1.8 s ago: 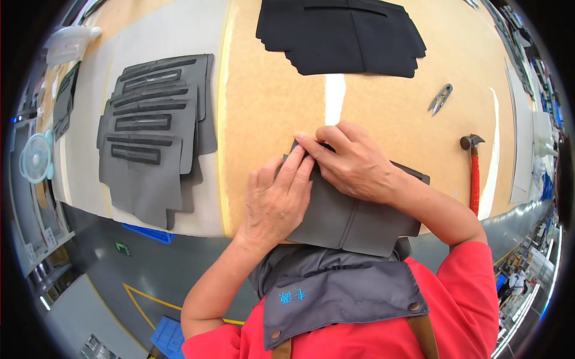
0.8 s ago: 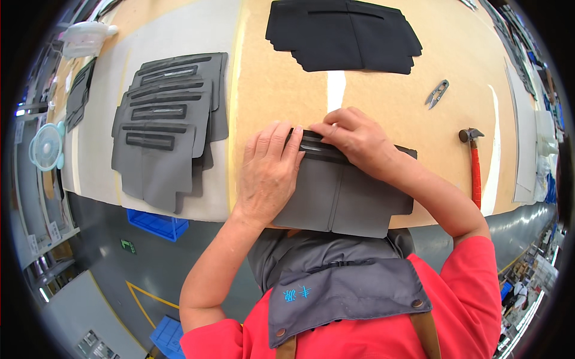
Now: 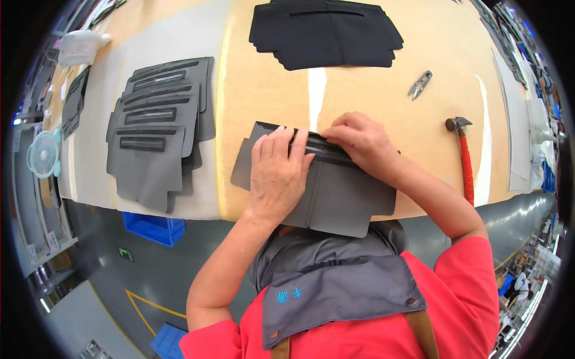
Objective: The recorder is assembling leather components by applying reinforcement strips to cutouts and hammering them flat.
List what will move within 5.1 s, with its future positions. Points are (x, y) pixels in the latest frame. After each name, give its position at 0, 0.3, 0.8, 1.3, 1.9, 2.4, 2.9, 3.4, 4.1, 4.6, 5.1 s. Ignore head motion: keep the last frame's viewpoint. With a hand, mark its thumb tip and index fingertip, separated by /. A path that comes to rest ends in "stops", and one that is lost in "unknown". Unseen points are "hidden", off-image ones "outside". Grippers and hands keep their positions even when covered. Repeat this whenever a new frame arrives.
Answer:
grey leather panel with slot cutout: (316, 182) (317, 182) (317, 183) (313, 184) (311, 184) (311, 184) (310, 186) (308, 186) (321, 181) (342, 157) (344, 155)
metal thread snips: (420, 84) (420, 84) (420, 84) (420, 84) (420, 84) (420, 84) (420, 84) (420, 84) (417, 82) (356, 109) (349, 118)
left hand: (310, 157)/(310, 131) (318, 160)/(320, 134) (323, 166)/(325, 139) (324, 169)/(325, 141) (334, 172)/(335, 145) (346, 180)/(343, 151) (357, 186)/(358, 158) (361, 190)/(364, 160) (288, 153)/(285, 137) (310, 147)/(309, 141) (300, 146)/(305, 152)
right hand: (339, 143)/(326, 132) (347, 144)/(336, 131) (350, 160)/(334, 142) (353, 158)/(337, 145) (362, 164)/(348, 149) (370, 170)/(356, 156) (381, 176)/(368, 160) (385, 179)/(373, 165) (423, 92)/(421, 83) (351, 116)/(339, 119) (341, 127)/(342, 130)

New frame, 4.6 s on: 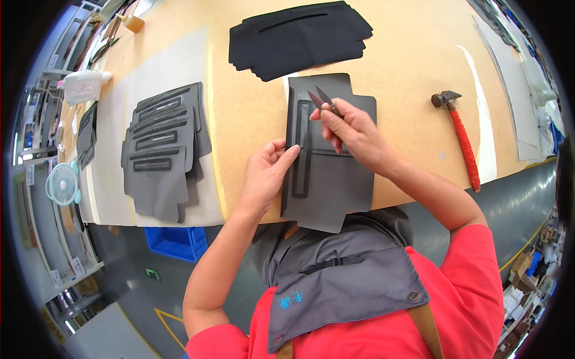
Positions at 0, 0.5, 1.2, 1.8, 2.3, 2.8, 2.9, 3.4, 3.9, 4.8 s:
grey leather panel with slot cutout: (330, 153) (328, 150) (326, 149) (327, 151) (321, 171) (328, 162) (326, 161) (322, 154) (318, 169) (315, 166)
metal thread snips: (326, 104) (322, 113) (321, 147) (320, 154) (331, 118) (335, 89) (344, 98) (315, 115) (313, 116) (296, 163)
left hand: (296, 149)/(297, 143) (284, 149)/(290, 153) (289, 149)/(294, 152) (294, 151)/(298, 152) (305, 134)/(293, 133) (302, 136)/(290, 119) (299, 133)/(287, 117) (283, 135)/(286, 138) (277, 154)/(281, 155) (275, 163)/(280, 162)
right hand: (324, 112)/(316, 117) (318, 124)/(322, 127) (333, 158)/(325, 139) (332, 161)/(324, 143) (316, 121)/(325, 123) (309, 94)/(329, 124) (322, 99)/(338, 134) (295, 116)/(313, 136) (305, 128)/(298, 132) (309, 167)/(305, 177)

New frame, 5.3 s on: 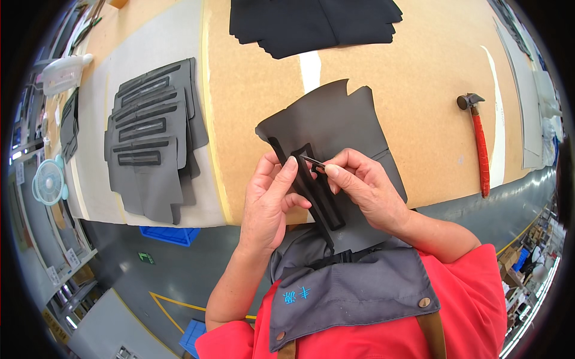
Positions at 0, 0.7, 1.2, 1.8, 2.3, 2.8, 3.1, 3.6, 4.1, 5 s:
grey leather panel with slot cutout: (337, 164) (315, 150) (318, 139) (328, 136) (354, 194) (360, 196) (348, 193) (347, 195) (342, 191) (342, 193)
metal thread snips: (319, 164) (333, 141) (331, 113) (398, 148) (319, 162) (324, 161) (339, 136) (334, 143) (336, 162) (338, 166)
left hand: (288, 158)/(294, 155) (268, 173)/(279, 174) (283, 186)/(292, 184) (292, 161)/(287, 163) (266, 127)/(262, 112) (306, 206)/(264, 147) (310, 189)/(276, 145) (320, 192)/(318, 174) (319, 174)/(313, 162) (324, 178)/(320, 168)
right hand: (330, 166)/(323, 176) (315, 152)/(336, 149) (338, 125)/(326, 115) (374, 151)/(370, 151) (326, 168)/(321, 154) (330, 171)/(328, 153) (332, 163)/(337, 150) (327, 151)/(332, 145) (357, 168)/(345, 157) (348, 166)/(342, 164)

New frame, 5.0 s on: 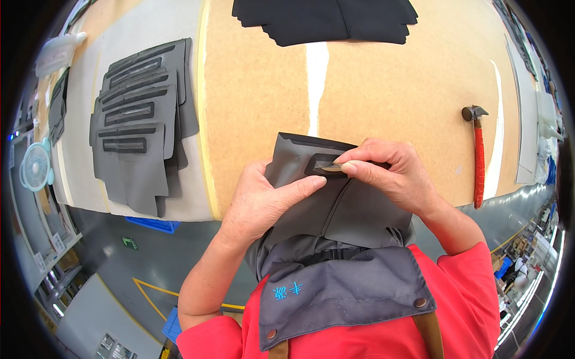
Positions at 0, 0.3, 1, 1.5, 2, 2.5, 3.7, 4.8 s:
grey leather panel with slot cutout: (338, 196) (338, 196) (348, 186) (359, 181) (361, 184) (361, 185) (337, 177) (335, 182)
metal thread snips: (337, 167) (337, 168) (357, 181) (350, 181) (349, 182) (348, 183) (433, 77) (433, 77)
left hand: (321, 178)/(316, 166) (323, 180)/(317, 168) (305, 167)/(309, 159) (319, 175)/(321, 167) (321, 181)/(323, 175) (321, 183)/(324, 177) (276, 151)/(253, 128) (278, 148)/(273, 148)
right hand: (348, 167)/(340, 164) (347, 168)/(340, 165) (367, 183)/(354, 175) (365, 184)/(353, 185) (361, 185)/(352, 186) (360, 185)/(352, 187) (303, 144)/(304, 131) (309, 144)/(308, 128)

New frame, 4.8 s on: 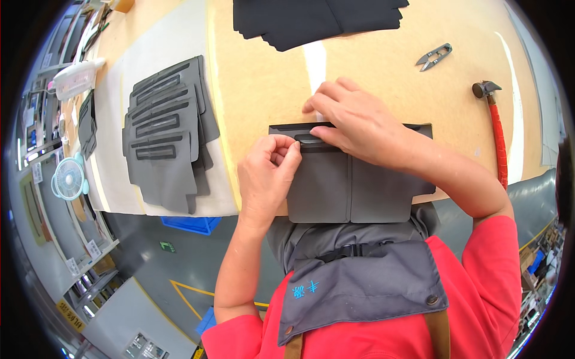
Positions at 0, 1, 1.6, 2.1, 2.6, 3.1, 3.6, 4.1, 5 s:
grey leather panel with slot cutout: (349, 173) (351, 170) (352, 166) (350, 161) (349, 162) (346, 158) (339, 154) (341, 153) (336, 166)
left hand: (293, 145)/(289, 146) (288, 142)/(279, 137) (301, 138)/(285, 127) (363, 131)/(356, 125) (367, 135)/(364, 131) (359, 126)/(354, 109) (352, 161)/(354, 156) (354, 162)/(356, 157) (288, 155)/(259, 125)
right hand: (320, 138)/(318, 123) (330, 156)/(320, 145) (411, 124)/(416, 108) (385, 129)/(387, 122) (382, 133)/(386, 125) (385, 116)/(390, 116) (391, 112)/(394, 112) (390, 109)/(396, 108) (350, 135)/(360, 123)

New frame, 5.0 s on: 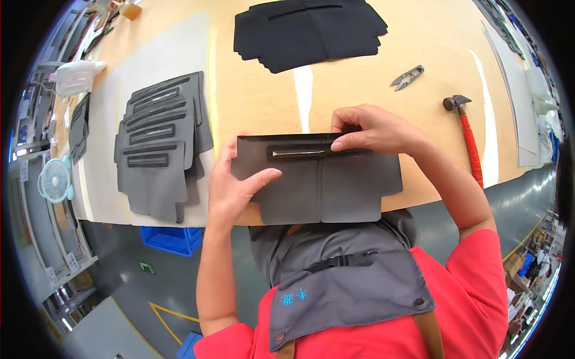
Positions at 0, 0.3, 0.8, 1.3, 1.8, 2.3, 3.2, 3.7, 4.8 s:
grey leather panel with slot cutout: (320, 178) (322, 178) (332, 176) (331, 177) (331, 178) (331, 179) (326, 182) stops
left hand: (276, 167)/(250, 138) (291, 175)/(285, 154) (279, 156)/(269, 147) (284, 153)/(278, 152) (284, 150)/(277, 146) (285, 146)/(278, 147) (289, 166)/(299, 150) (293, 176)/(301, 154) (304, 186)/(315, 163)
right hand: (332, 149)/(341, 139) (330, 131)/(333, 120) (316, 158)/(318, 148) (311, 155)/(302, 146) (322, 164)/(300, 148) (321, 166)/(301, 145) (328, 166)/(308, 151) (336, 169)/(316, 157) (345, 171)/(335, 160)

